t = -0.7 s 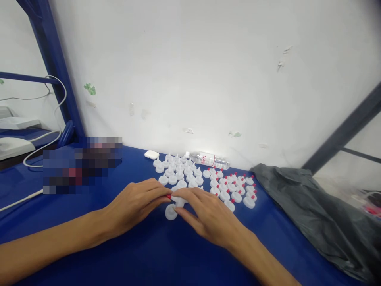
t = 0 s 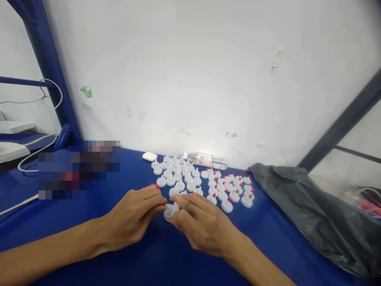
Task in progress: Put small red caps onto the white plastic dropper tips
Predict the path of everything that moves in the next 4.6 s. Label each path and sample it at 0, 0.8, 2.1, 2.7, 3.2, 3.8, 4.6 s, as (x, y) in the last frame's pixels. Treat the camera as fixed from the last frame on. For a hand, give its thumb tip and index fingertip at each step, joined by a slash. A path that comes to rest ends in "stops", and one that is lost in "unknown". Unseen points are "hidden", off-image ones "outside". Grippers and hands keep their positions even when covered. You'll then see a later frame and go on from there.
white plastic dropper tip: hidden (198, 193) (198, 193) (196, 188) (183, 196) (180, 201) (172, 212)
left hand: (160, 201)/(162, 215) (154, 190)/(157, 194) (156, 191)/(168, 195) (150, 193)/(172, 194) (166, 195)/(172, 194) (168, 201)/(172, 198) (161, 204)/(160, 220)
right hand: (173, 217)/(169, 224) (205, 181)/(202, 175) (201, 185)/(201, 184) (195, 195)/(194, 186) (180, 204)/(178, 193) (175, 208)/(171, 194) (170, 218)/(161, 203)

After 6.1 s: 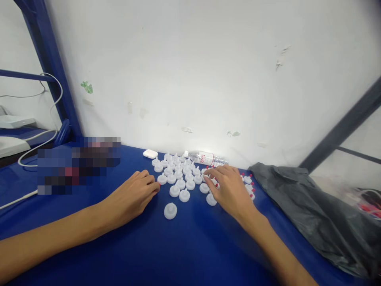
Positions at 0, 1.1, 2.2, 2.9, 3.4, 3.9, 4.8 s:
white plastic dropper tip: (170, 211) (176, 205) (182, 192) (199, 195) hidden hidden hidden
small red cap: hidden (168, 203) (175, 192) (200, 188) hidden hidden hidden
white plastic dropper tip: hidden hidden hidden hidden hidden (184, 196) (174, 211)
small red cap: hidden hidden hidden hidden hidden (167, 197) (165, 205)
left hand: (155, 188)/(156, 196) (168, 202)/(173, 203) (170, 198)/(161, 202) (168, 217)/(153, 215) (165, 205)/(165, 208) (164, 195)/(172, 197) (163, 201)/(165, 210)
right hand: (206, 178)/(204, 179) (170, 212)/(171, 197) (184, 193)/(176, 189) (199, 189)/(201, 191) (197, 183)/(194, 180) (184, 197)/(179, 197) (176, 213)/(173, 225)

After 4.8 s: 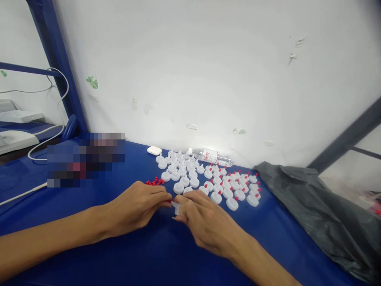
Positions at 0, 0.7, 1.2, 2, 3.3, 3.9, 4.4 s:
white plastic dropper tip: (178, 208) (189, 188) (202, 191) hidden hidden hidden hidden
small red cap: (169, 202) (184, 183) hidden hidden hidden hidden hidden
left hand: (167, 197)/(169, 207) (169, 188)/(177, 190) (163, 186)/(173, 189) (163, 189)/(173, 194) (161, 185)/(163, 189) (171, 184)/(175, 188) (172, 183)/(175, 188)
right hand: (180, 211)/(177, 222) (199, 195)/(181, 192) (204, 185)/(199, 182) (198, 189)/(198, 192) (199, 169)/(197, 167) (180, 193)/(176, 191) (181, 195)/(177, 199)

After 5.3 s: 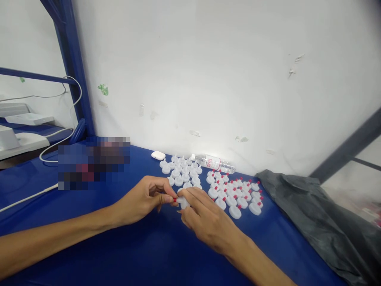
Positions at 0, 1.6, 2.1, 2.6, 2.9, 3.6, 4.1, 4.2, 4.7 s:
white plastic dropper tip: hidden hidden hidden (202, 187) (200, 189) (189, 197) (188, 199) (187, 200) (183, 200)
left hand: (182, 199)/(174, 201) (163, 187)/(167, 189) unknown
right hand: (185, 206)/(183, 219) (205, 178)/(204, 188) (201, 182)/(200, 191) (201, 183)/(197, 188) (200, 184)/(197, 188) (187, 203)/(177, 191) (185, 204)/(176, 196) (185, 205)/(176, 196) (184, 205)/(176, 205)

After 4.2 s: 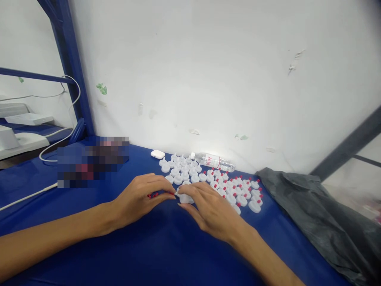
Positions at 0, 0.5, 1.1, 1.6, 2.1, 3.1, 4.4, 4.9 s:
white plastic dropper tip: (192, 197) (192, 197) (192, 197) (192, 197) (192, 197) (188, 196) (184, 192) (199, 188)
small red cap: hidden hidden hidden hidden hidden (177, 194) (181, 189) (199, 180)
left hand: (174, 192)/(175, 195) (174, 193)/(177, 196) (172, 193)/(172, 207) (163, 186)/(163, 188) (161, 185)/(164, 189) (175, 192)/(181, 193) (172, 191)/(179, 195) (167, 199)/(170, 204)
right hand: (184, 203)/(175, 194) (183, 203)/(174, 203) (183, 212)/(168, 214) (207, 173)/(202, 176) (205, 177)/(209, 192) (181, 202)/(182, 194) (188, 195)/(179, 197) (200, 185)/(199, 193)

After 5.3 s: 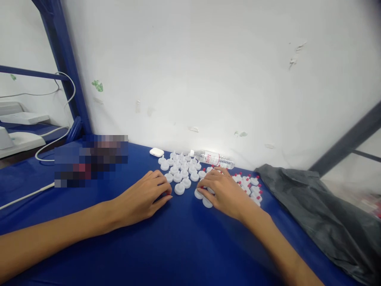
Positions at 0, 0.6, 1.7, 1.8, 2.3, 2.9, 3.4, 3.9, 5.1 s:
left hand: (166, 195)/(167, 199) (171, 194)/(174, 198) (169, 181)/(172, 183) (168, 181)/(173, 182) (168, 179)/(163, 195) (167, 186)/(169, 188) (161, 189)/(163, 195) (162, 188)/(163, 196) (165, 174)/(170, 178)
right hand: (198, 188)/(198, 192) (203, 170)/(198, 170) (178, 188)/(165, 170) (177, 187)/(167, 170) (176, 188)/(167, 181) (181, 187)/(173, 187) (201, 157)/(199, 165) unknown

